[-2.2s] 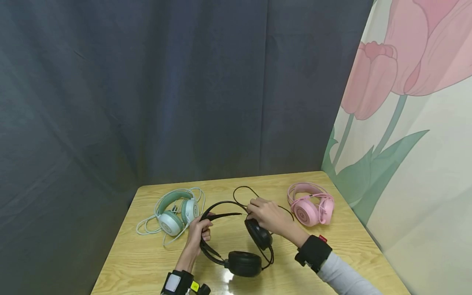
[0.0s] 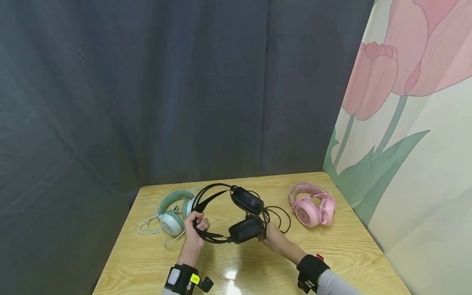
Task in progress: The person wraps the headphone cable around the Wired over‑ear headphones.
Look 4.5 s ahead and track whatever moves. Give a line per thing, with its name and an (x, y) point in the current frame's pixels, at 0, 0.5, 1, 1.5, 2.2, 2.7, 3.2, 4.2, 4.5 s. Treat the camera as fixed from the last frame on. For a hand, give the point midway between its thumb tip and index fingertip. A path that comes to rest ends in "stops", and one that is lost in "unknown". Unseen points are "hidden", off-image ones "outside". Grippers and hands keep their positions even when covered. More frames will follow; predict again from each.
black wired over-ear headphones: (230, 214) (230, 213) (227, 214) (226, 216) (221, 215) (221, 215) (221, 216) (226, 221) (229, 226)
left hand: (204, 219) (204, 218) (203, 218) (203, 219) (201, 216) (200, 217) (201, 216) (208, 213) (212, 213)
right hand: (260, 231) (250, 241) (242, 244) (245, 245) (256, 243) (267, 238) (264, 228) (260, 218) (260, 218)

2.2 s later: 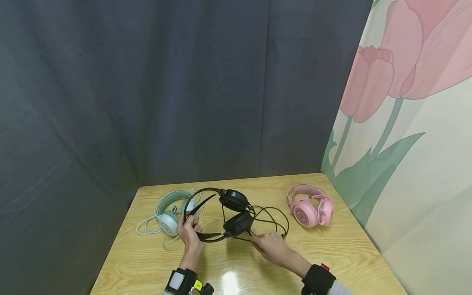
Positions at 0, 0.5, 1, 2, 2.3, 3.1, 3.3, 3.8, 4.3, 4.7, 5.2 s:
black wired over-ear headphones: (220, 215) (219, 216) (220, 216) (224, 221) (228, 226) (229, 234) (230, 234) (230, 236) (231, 236) (231, 233) (228, 226)
left hand: (199, 216) (199, 217) (200, 217) (206, 213) (211, 213) (212, 218) (211, 217) (211, 217) (211, 219) (209, 216) (204, 215)
right hand: (255, 243) (266, 238) (263, 228) (259, 218) (259, 218) (260, 210) (262, 206) (270, 206) (273, 204) (268, 205) (264, 212)

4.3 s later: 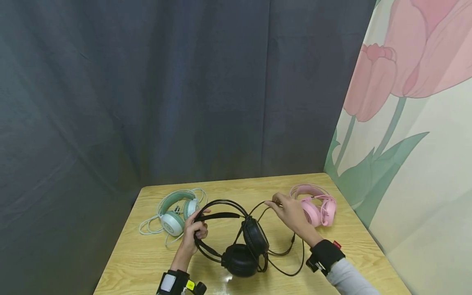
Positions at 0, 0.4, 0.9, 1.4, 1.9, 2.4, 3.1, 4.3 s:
black wired over-ear headphones: (232, 237) (233, 233) (230, 227) (229, 223) (229, 218) (230, 213) (231, 211) (223, 213)
left hand: (213, 219) (211, 217) (205, 216) (205, 214) (203, 212) (204, 209) (205, 210) (201, 212)
right hand: (275, 204) (270, 206) (266, 212) (268, 220) (266, 221) (267, 231) (252, 238) (249, 245)

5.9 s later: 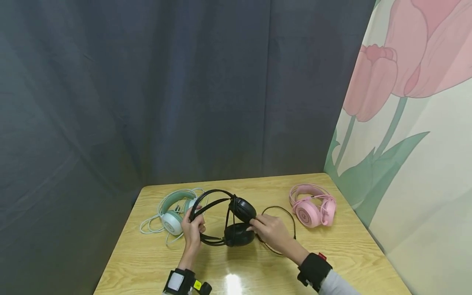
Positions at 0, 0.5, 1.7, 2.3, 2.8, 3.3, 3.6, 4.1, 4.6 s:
black wired over-ear headphones: (225, 218) (227, 220) (235, 237) (233, 236) (233, 234) (233, 231) (232, 226) (233, 222) (233, 216)
left hand: (207, 213) (209, 213) (218, 220) (212, 220) (211, 219) (209, 216) (207, 215) (208, 213) (208, 210)
right hand: (255, 227) (263, 216) (261, 211) (269, 206) (272, 201) (271, 205) (270, 211) (267, 217) (264, 226)

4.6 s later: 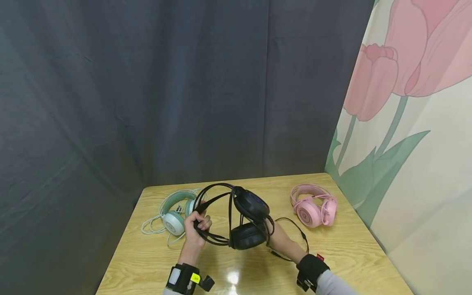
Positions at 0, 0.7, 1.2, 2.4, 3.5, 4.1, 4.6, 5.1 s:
black wired over-ear headphones: (233, 216) (231, 209) (229, 209) (220, 211) (225, 213) (228, 216) (232, 223) (235, 229)
left hand: (209, 210) (206, 212) (204, 219) (201, 214) (207, 210) (209, 210) (215, 210) (218, 214)
right hand: (265, 226) (251, 233) (251, 239) (256, 236) (252, 224) (255, 218) (260, 219) (260, 215)

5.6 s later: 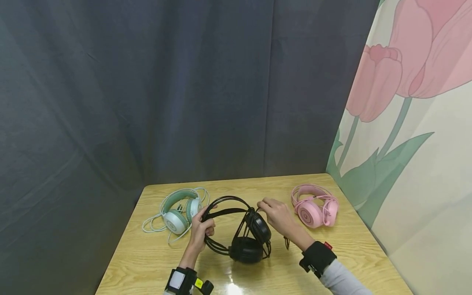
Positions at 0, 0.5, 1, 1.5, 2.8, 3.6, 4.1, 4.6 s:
black wired over-ear headphones: (237, 229) (238, 238) (235, 239) (235, 237) (238, 221) (241, 210) (235, 203) (231, 201)
left hand: (220, 214) (217, 220) (213, 222) (212, 221) (214, 210) (215, 205) (211, 205) (207, 204)
right hand: (264, 209) (267, 206) (270, 206) (269, 203) (262, 221) unknown

